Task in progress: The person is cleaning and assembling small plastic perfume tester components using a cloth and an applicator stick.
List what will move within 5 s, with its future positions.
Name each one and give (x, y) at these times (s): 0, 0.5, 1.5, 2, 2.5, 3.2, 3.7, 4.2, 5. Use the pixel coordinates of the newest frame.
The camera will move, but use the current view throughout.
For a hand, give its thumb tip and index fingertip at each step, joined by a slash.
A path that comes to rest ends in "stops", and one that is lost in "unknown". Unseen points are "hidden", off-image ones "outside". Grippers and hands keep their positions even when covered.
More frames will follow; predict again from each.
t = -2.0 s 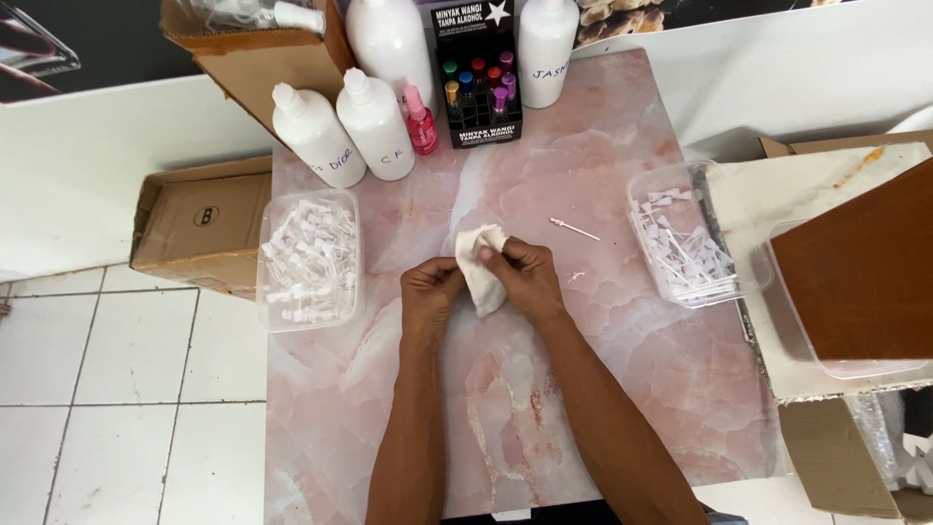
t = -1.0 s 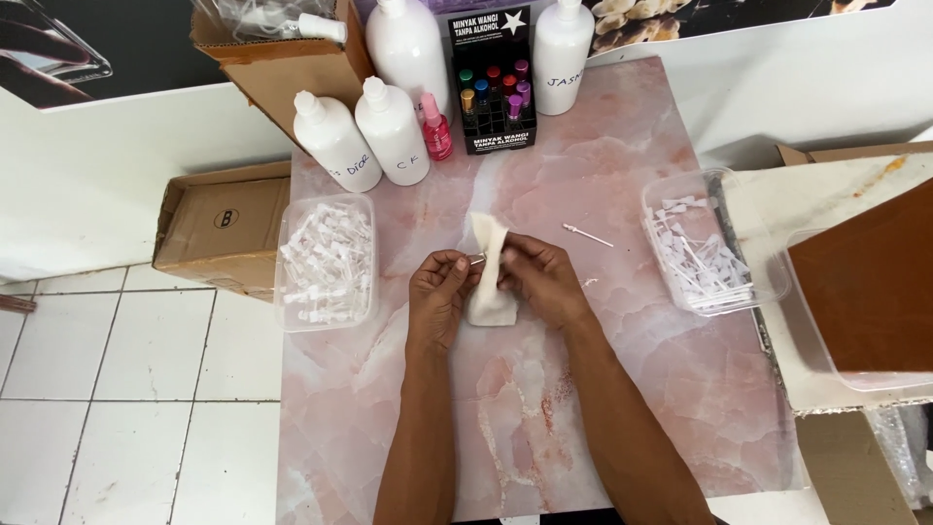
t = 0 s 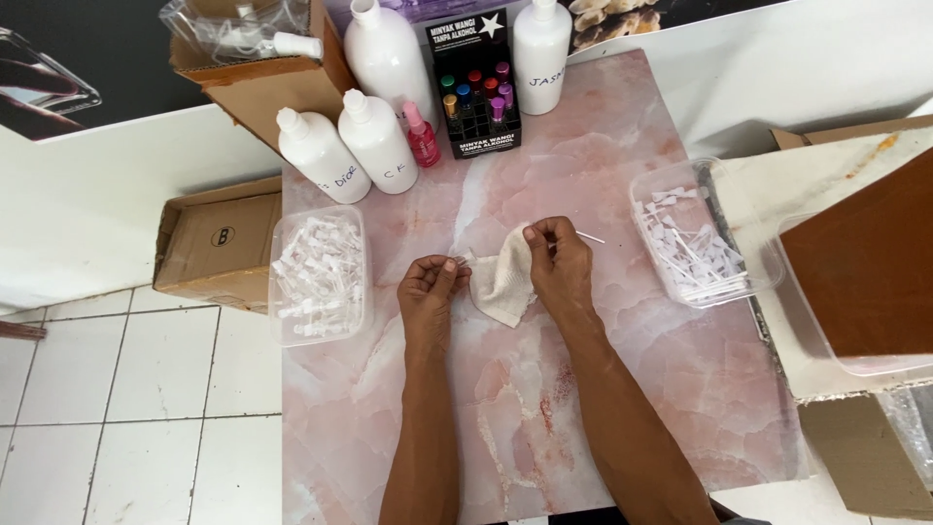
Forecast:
small white cloth: (504, 277) (474, 290) (464, 285) (465, 282) (468, 284) (464, 294) (463, 291) (482, 285) (471, 282)
left hand: (453, 259)/(448, 260) (467, 266)/(465, 261) (459, 262)/(463, 265) (470, 271)/(462, 259) (477, 269)/(472, 256) (466, 265)/(465, 254) (463, 262)/(463, 262) (491, 273)/(486, 261) (472, 260)/(459, 251)
right hand: (532, 228)/(531, 235) (479, 277)/(474, 258) (475, 271)/(466, 263) (472, 271)/(465, 259) (484, 259)/(475, 256) (485, 265)/(471, 263) (476, 257)/(469, 245) (486, 256)/(484, 253) (479, 273)/(466, 242)

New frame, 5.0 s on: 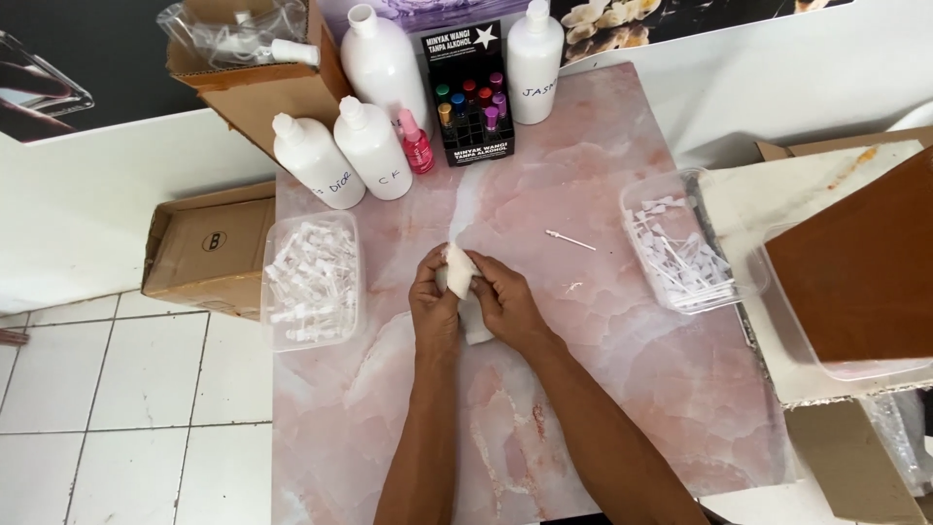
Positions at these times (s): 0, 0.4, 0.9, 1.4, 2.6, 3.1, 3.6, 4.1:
small white cloth: (465, 287) (463, 310) (470, 285) (479, 311) stops
white plastic applicator stick: (571, 239) (571, 239) (571, 239) (571, 239) (487, 262) (479, 266) stops
small clear tester vial: hidden (452, 265) (442, 265) (431, 266) (457, 266) (462, 267) (453, 266) (460, 266)
left hand: (465, 266)/(453, 257) (442, 261)/(442, 251) (472, 278)/(470, 263) (410, 265)/(421, 251) (463, 267)/(463, 252) (474, 272)/(470, 251) (469, 268)/(458, 252) (453, 267)/(464, 252)
right hand: (473, 278)/(459, 248) (461, 288)/(462, 310) (483, 259)/(472, 270) (490, 252)/(487, 237) (507, 259)/(501, 262) (486, 265)/(484, 261) stops

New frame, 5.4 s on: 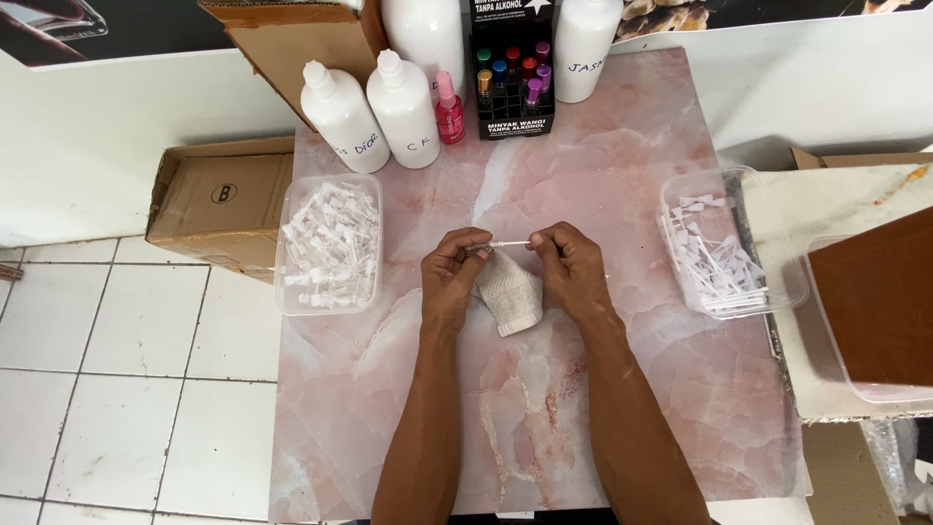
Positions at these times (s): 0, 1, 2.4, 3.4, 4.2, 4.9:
left hand: (488, 251)/(489, 235) (502, 257)/(491, 238) (494, 255)/(492, 236) (493, 250)/(490, 232) (459, 231)/(498, 250) (486, 252)/(486, 238)

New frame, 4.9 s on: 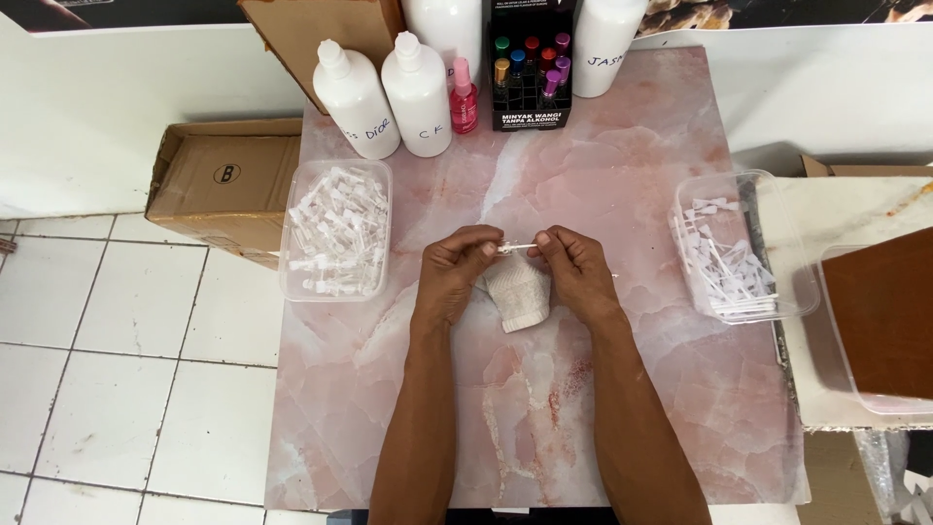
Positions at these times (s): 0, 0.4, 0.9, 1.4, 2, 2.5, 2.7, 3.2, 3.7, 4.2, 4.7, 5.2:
left hand: (497, 245)/(497, 231) (505, 255)/(501, 231) (502, 249)/(500, 231) (499, 248)/(497, 233) (501, 248)/(498, 228) (498, 245)/(497, 232) (494, 244)/(498, 234) (495, 244)/(482, 213) (490, 241)/(491, 233) stops
right hand: (540, 230)/(526, 253) (538, 233)/(528, 255) (529, 239)/(524, 237) (538, 243)/(524, 244) (539, 246)/(528, 247) (536, 240)/(527, 242) (537, 239)/(527, 241) (529, 244)/(521, 244) stops

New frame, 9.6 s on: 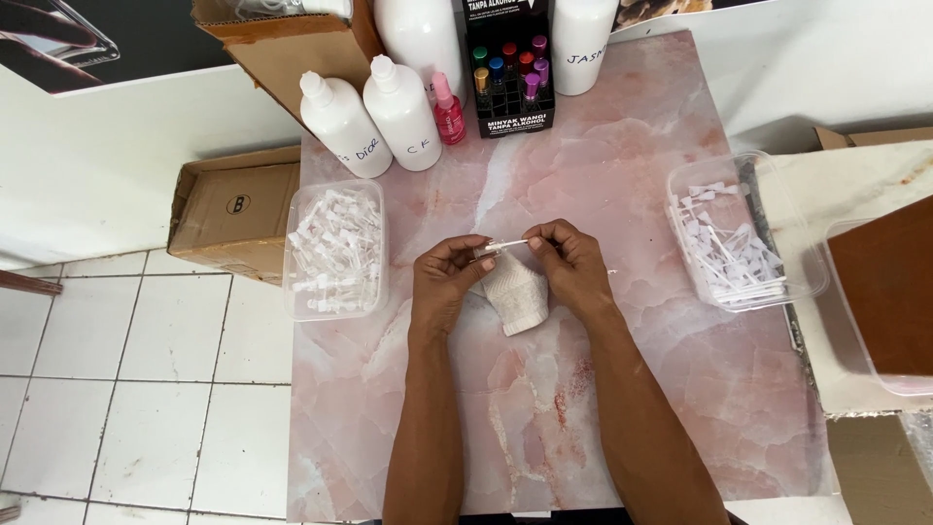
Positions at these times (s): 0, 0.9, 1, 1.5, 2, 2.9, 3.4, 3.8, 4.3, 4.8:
small white cloth: (515, 295) (515, 295) (515, 295) (497, 296) (522, 265) (496, 290) (508, 270) (497, 275) (491, 292) (493, 298)
white plastic applicator stick: (509, 244) (549, 223) (560, 227) (571, 229) stops
small clear tester vial: (484, 249) (481, 240) (478, 239) (465, 236) (483, 242) (477, 244) (474, 245) hidden hidden hidden
left hand: (496, 263)/(484, 238) (484, 251)/(477, 231) (483, 251)/(473, 231) (478, 247)/(454, 213) (488, 251)/(475, 228) (494, 250)/(484, 226) (483, 248)/(469, 232) (485, 259)/(480, 238) (466, 260)/(465, 250) (477, 269)/(466, 248)
right hand: (534, 239)/(525, 240) (575, 225)/(567, 220) (581, 230)/(573, 223) (488, 302)/(488, 277) (551, 231)/(540, 229) (489, 257)/(493, 241) (523, 236)/(513, 233) (493, 255)/(493, 238) (484, 263)/(484, 257) (487, 258)/(480, 252)

